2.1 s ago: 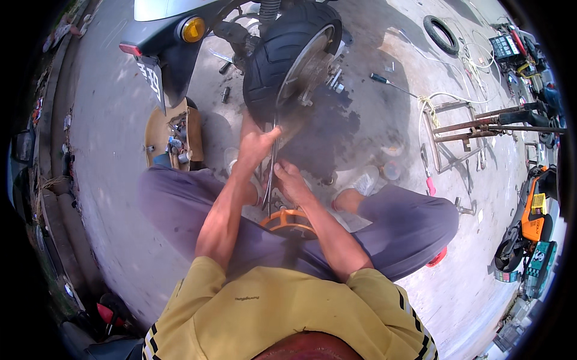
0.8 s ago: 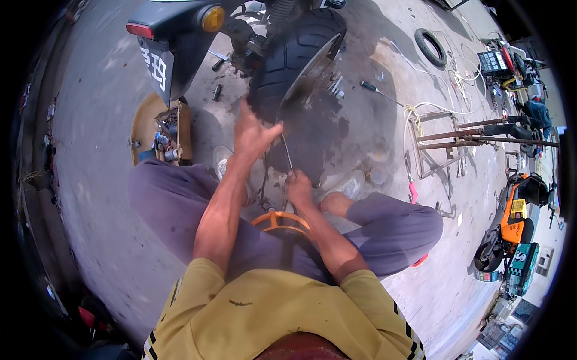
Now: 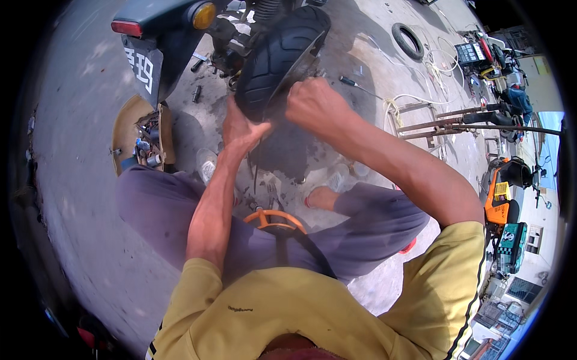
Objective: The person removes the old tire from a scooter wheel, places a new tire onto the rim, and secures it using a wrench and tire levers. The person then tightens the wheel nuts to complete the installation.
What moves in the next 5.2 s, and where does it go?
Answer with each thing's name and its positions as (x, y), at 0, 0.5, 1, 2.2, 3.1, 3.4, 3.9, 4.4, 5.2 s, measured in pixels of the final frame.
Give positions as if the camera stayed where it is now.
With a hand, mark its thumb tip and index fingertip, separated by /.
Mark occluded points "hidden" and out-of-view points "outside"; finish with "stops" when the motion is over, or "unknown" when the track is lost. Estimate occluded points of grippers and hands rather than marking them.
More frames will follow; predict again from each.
black scooter tire on its wheel: (278, 63) (278, 62) (275, 63) (260, 69) (228, 72) (230, 72) (237, 80) (261, 63) (277, 50)
curved steel tire lever: hidden hidden (291, 129) (250, 130) (244, 127) (245, 125) (249, 124) (260, 128) (270, 121)
flat steel tire lever: (256, 169) (257, 170) (255, 155) (248, 165) (242, 148) (234, 155) (238, 152) (259, 146) (264, 140)
left hand: (267, 120)/(239, 95) (266, 119)/(236, 92) (264, 120)/(226, 94) (256, 116)/(224, 90) (238, 123)/(227, 116) (236, 125)/(229, 122) (245, 125)/(236, 117) (257, 124)/(234, 115) (281, 75)/(240, 54)
right hand: (310, 111)/(310, 112) (316, 104)/(315, 102) (309, 145)/(314, 150) (252, 150)/(250, 149) (250, 144)/(251, 142) (251, 142)/(253, 141) (254, 142)/(256, 140) (263, 144)/(267, 137) (284, 70)/(267, 26)

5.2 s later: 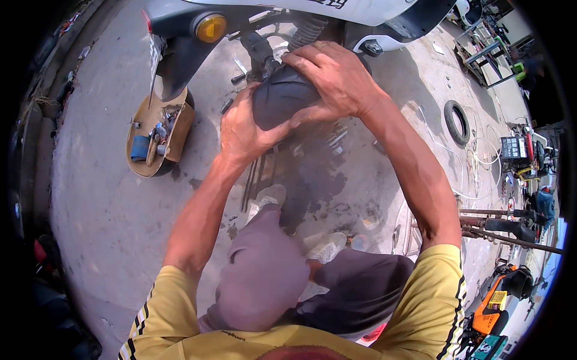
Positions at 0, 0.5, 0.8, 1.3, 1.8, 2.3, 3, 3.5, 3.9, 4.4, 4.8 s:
black scooter tire on its wheel: (298, 90) (295, 97) (296, 94) (295, 98) (292, 99) (296, 99) (287, 102) (284, 103) (283, 103) (296, 98) (305, 92)
flat steel tire lever: (249, 183) (261, 169) (261, 178) (264, 174) (268, 171) (271, 167) hidden hidden hidden hidden (289, 149)
left hand: (294, 120)/(259, 83) (286, 125)/(255, 88) (287, 121)/(250, 88) (290, 127)/(259, 97) (291, 137)/(248, 100) (280, 143)/(236, 105) (282, 134)/(247, 99) (280, 132)/(250, 100) (285, 140)/(250, 102) (290, 125)/(249, 94) (291, 131)/(238, 94)
right hand: (298, 116)/(291, 59) (287, 119)/(300, 64) (283, 106)/(296, 60) (278, 105)/(305, 70) (280, 91)/(300, 66) (272, 105)/(295, 67) (291, 118)/(293, 69) (303, 119)/(279, 71) (291, 121)/(287, 71) (293, 78)/(321, 64) (317, 78)/(329, 48)

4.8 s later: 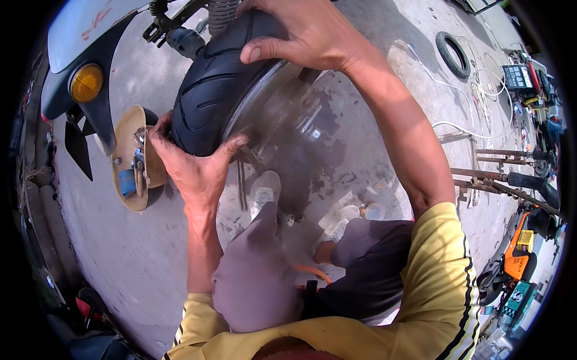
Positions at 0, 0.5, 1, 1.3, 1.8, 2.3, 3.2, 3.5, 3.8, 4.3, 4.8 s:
black scooter tire on its wheel: (239, 81) (235, 91) (216, 96) (216, 107) (221, 112) (240, 107) (246, 88) (248, 92) (247, 89) (254, 105) (250, 115)
curved steel tire lever: hidden hidden hidden hidden hidden (247, 152) (320, 182) (337, 200) (317, 184) (251, 150) (257, 145)
flat steel tire lever: (250, 155) hidden hidden hidden (243, 145) (242, 144) (235, 164) (232, 172) (231, 177) (233, 177) (229, 189)
left hand: (243, 132)/(170, 114) (229, 129)/(169, 118) (242, 126)/(173, 111) (241, 141)/(177, 128) (239, 146)/(175, 125) (229, 145)/(187, 124) (189, 125)/(209, 115) (199, 118)/(217, 110) (203, 114)/(218, 107) (184, 112)/(206, 99) (173, 124)/(202, 106)
right hand: (238, 62)/(250, 11) (234, 52)/(266, 15) (201, 125)/(207, 60) (194, 121)/(213, 64) (207, 104)/(221, 73) (242, 174)/(253, 162) (316, 210)/(317, 202) (346, 236)/(343, 215) (353, 226)/(343, 205) (287, 139)/(275, 123) (279, 142)/(273, 136)

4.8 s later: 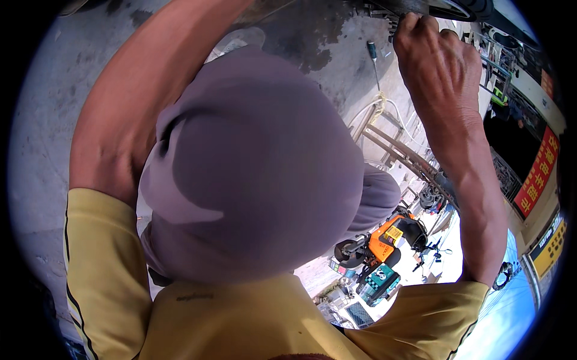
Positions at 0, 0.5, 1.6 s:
black scooter tire on its wheel: (433, 7) outside (476, 25)
flat steel tire lever: (275, 11) (285, 3) hidden
right hand: (420, 36)/(422, 30) (414, 19)/(416, 32) (395, 21)/(401, 31)

